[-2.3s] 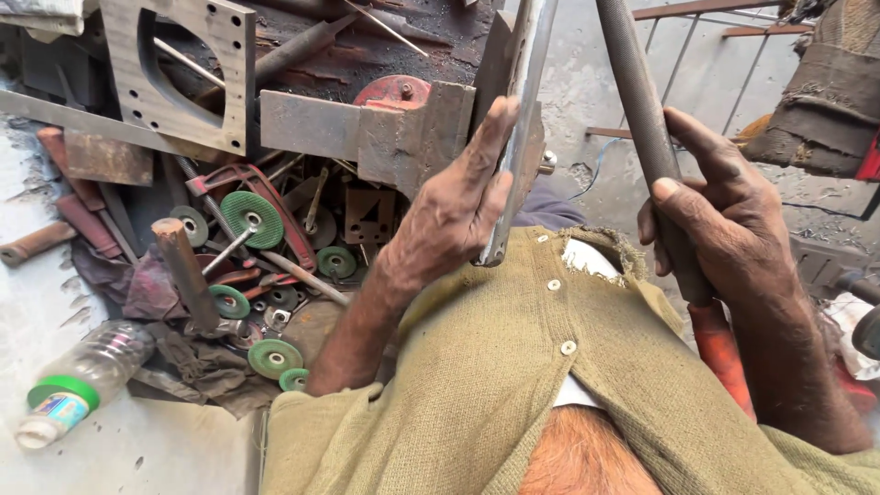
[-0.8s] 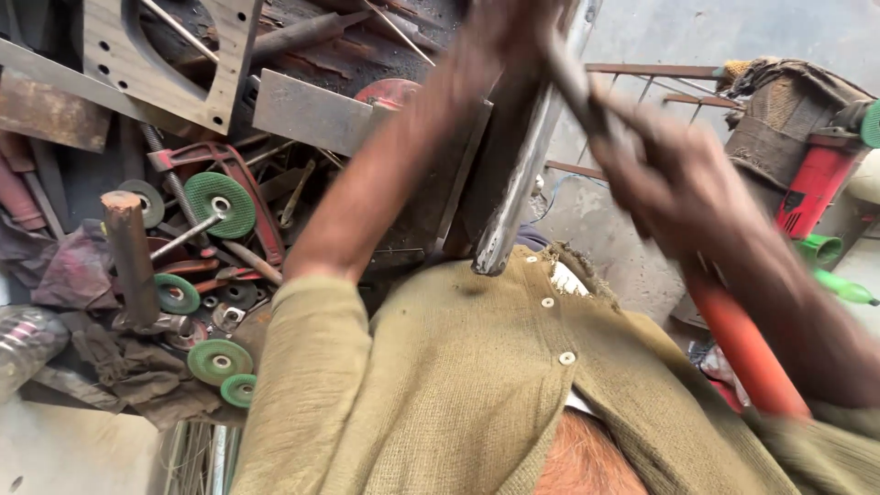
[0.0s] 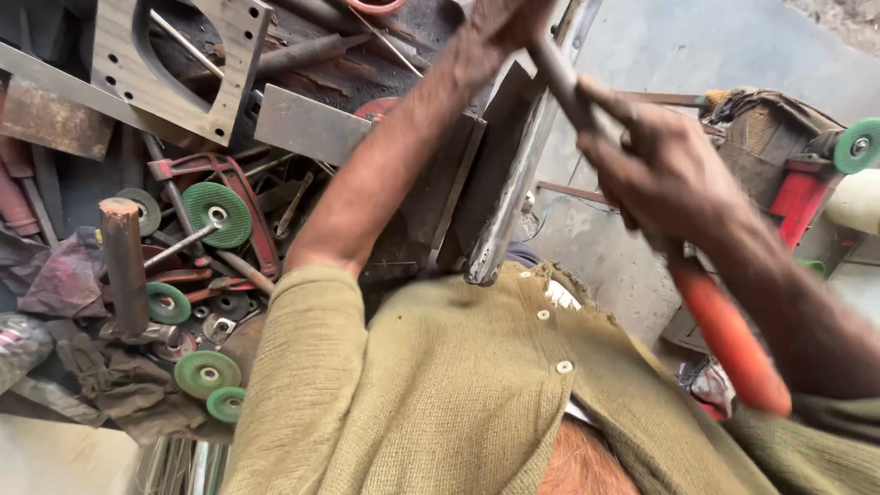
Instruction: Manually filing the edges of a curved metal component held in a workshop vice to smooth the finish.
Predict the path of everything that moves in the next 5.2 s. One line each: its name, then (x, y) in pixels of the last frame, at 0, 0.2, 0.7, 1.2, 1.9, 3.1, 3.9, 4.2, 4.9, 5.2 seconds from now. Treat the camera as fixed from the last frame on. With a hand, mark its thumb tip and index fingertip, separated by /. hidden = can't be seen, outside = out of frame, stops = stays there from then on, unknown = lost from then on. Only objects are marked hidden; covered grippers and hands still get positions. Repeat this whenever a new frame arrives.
metal hand file with orange handle: (637, 193) (659, 254) (662, 274) (647, 287) (644, 168) (653, 263) (651, 163) (657, 256) (660, 146) (688, 231)
left hand: (589, 31)/outside (589, 27)/outside (588, 32)/outside (566, 7)/outside (547, 70)/(528, 17) (594, 36)/(585, 36) (565, 24)/(562, 24) (587, 32)/(588, 27) unknown
right hand: (590, 164)/(589, 97) (598, 197)/(595, 134) (598, 203)/(599, 138) (581, 212)/(570, 145) (597, 137)/(591, 74) (601, 186)/(595, 127) (605, 133)/(602, 69) (596, 213)/(589, 145) (599, 117)/(595, 67) (611, 191)/(601, 134)

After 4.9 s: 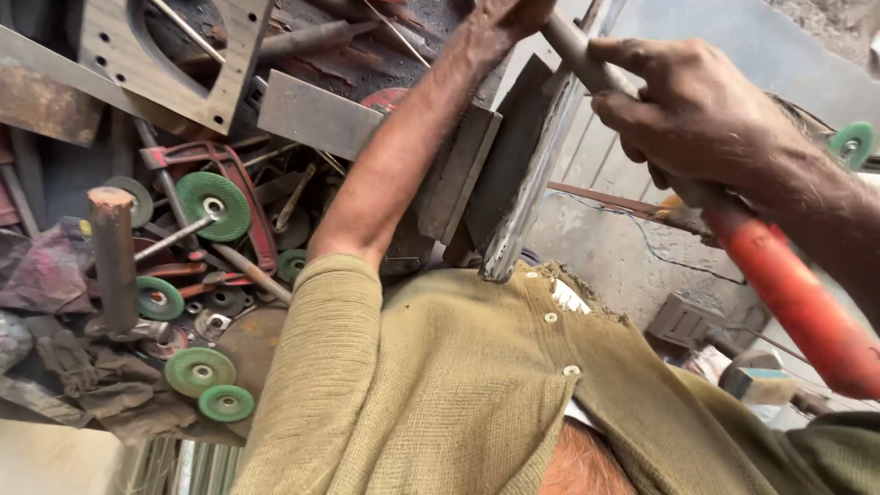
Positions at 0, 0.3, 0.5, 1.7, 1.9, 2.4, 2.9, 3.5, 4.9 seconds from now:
metal hand file with orange handle: (674, 158) (698, 242) (672, 171) (672, 278) (656, 180) (640, 164) (648, 168) (673, 238) (663, 175)
right hand: (616, 127)/(611, 78) (624, 201)/(612, 144) (611, 132)/(608, 76) (614, 224)/(609, 167) (609, 151)/(608, 97) (607, 131)/(606, 69) (612, 138)/(611, 76) (618, 180)/(615, 127) (606, 147)/(603, 90)

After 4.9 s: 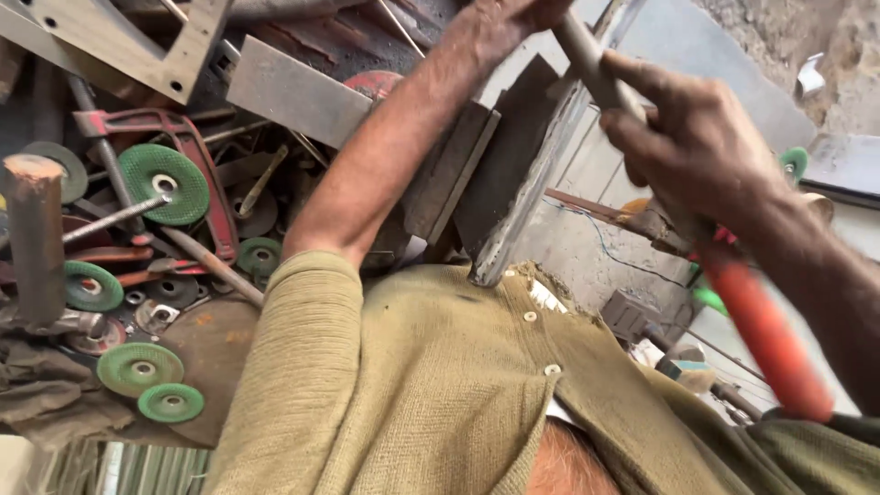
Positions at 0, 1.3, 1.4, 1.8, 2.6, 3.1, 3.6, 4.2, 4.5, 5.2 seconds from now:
metal hand file with orange handle: (667, 179) (674, 239) (656, 175) (663, 210) (666, 298) (650, 293) (652, 292) (680, 239) (613, 269) (593, 264)
left hand: (631, 47)/outside (632, 45)/outside (638, 45)/outside (635, 46)/outside (626, 40)/outside (618, 50)/outside (615, 41)/outside (545, 154)/(522, 76) (535, 211)/(538, 144) (558, 54)/outside
right hand: (615, 146)/(613, 87) (610, 193)/(614, 154) (614, 141)/(620, 126) (609, 167)/(609, 120) (618, 225)/(616, 157) (606, 228)/(609, 163) (604, 228)/(590, 167) (684, 215)/(714, 182) (616, 243)/(626, 223) (590, 228)/(600, 205)

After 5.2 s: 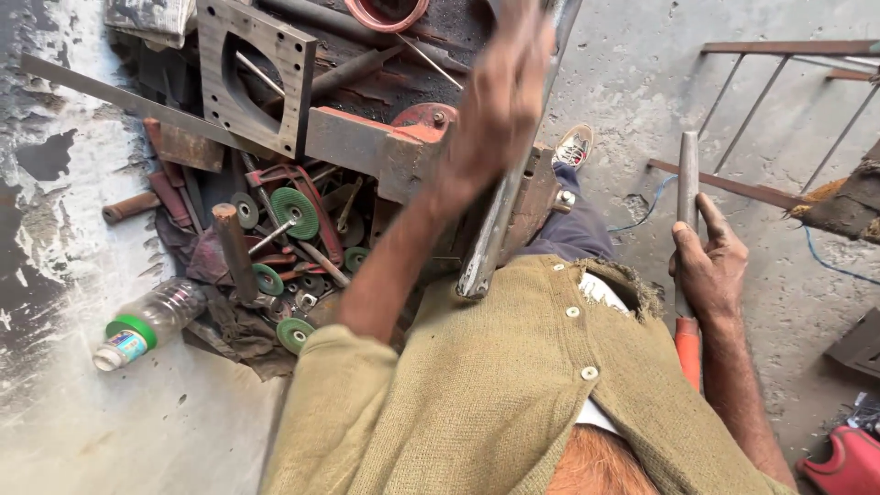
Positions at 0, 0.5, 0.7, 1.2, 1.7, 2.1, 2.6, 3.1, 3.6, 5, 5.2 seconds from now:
metal hand file with orange handle: (686, 268) (690, 266) (687, 257) (684, 257) (682, 255) (679, 251) (675, 247) (669, 250) (670, 257) (676, 250) (672, 247)
left hand: (537, 50)/outside (524, 169)/(480, 105) (523, 220)/(498, 168) (527, 149)/(533, 112) (548, 102)/(550, 81) (533, 153)/(518, 144) (519, 201)/(501, 184) (526, 195)/(511, 144) (552, 86)/(516, 79) (529, 195)/(489, 179) (517, 218)/(481, 204)
right hand: (678, 225)/(701, 194) (684, 226)/(708, 195) (679, 218)/(701, 185) (675, 219)/(696, 185) (673, 217)/(694, 183) (667, 213)/(688, 179) (662, 212)/(682, 177) (658, 212)/(678, 177) (660, 223)/(678, 190) (660, 215)/(677, 181) (657, 213)/(675, 177)

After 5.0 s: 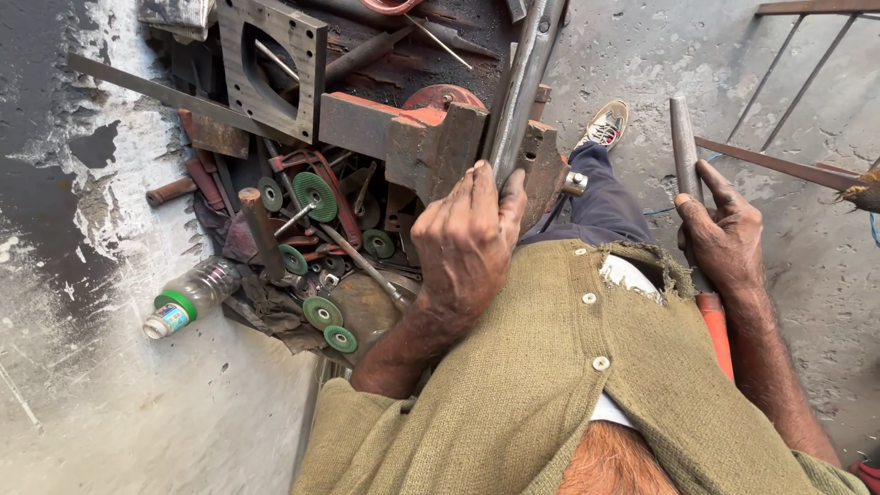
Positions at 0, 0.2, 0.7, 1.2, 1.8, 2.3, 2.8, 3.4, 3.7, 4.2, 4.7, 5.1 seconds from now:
metal hand file with orange handle: (696, 238) (692, 235) (690, 238) (686, 240) (690, 241) (691, 236) (701, 230) (732, 175) (665, 128) (682, 184) (663, 189) (641, 89)
left hand: (524, 181)/(485, 165) (512, 205)/(477, 191) (505, 251)/(466, 231) (502, 242)/(474, 189) (532, 74)/(516, 18) outside unknown
right hand: (679, 201)/(701, 164) (675, 198)/(698, 160) (672, 202)/(693, 162) (670, 205)/(692, 167) (673, 208)/(695, 171) (672, 206)/(695, 166) (686, 202)/(707, 158) (722, 151)/(742, 33) (638, 93)/(654, 7) (637, 134)/(647, 52) (625, 133)/(623, 47) (602, 44)/outside

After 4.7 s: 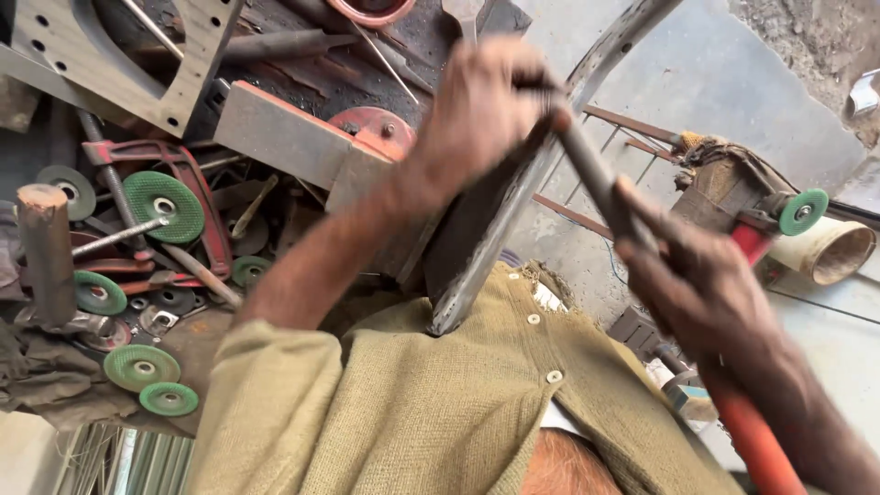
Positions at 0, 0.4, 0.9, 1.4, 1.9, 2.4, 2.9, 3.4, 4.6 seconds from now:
metal hand file with orange handle: (660, 275) (656, 197) (656, 196) (649, 209) (676, 227) (685, 242) (684, 255) (653, 229) (628, 206)
left hand: (562, 85)/(555, 77) (546, 35)/(535, 36) (550, 24)/(564, 25) (540, 28)/(552, 26) (557, 39)/(561, 36) (549, 40)/(557, 40) (557, 42)/(564, 34) (555, 38)/(555, 27) (582, 64)/(585, 62)
right hand: (629, 224)/(633, 156) (631, 152)/(629, 87) (629, 164)/(630, 111) (625, 160)/(626, 112) (634, 169)/(627, 127) (628, 166)/(616, 127) (631, 184)/(616, 148) (625, 181)/(620, 129) (603, 190)/(601, 147)

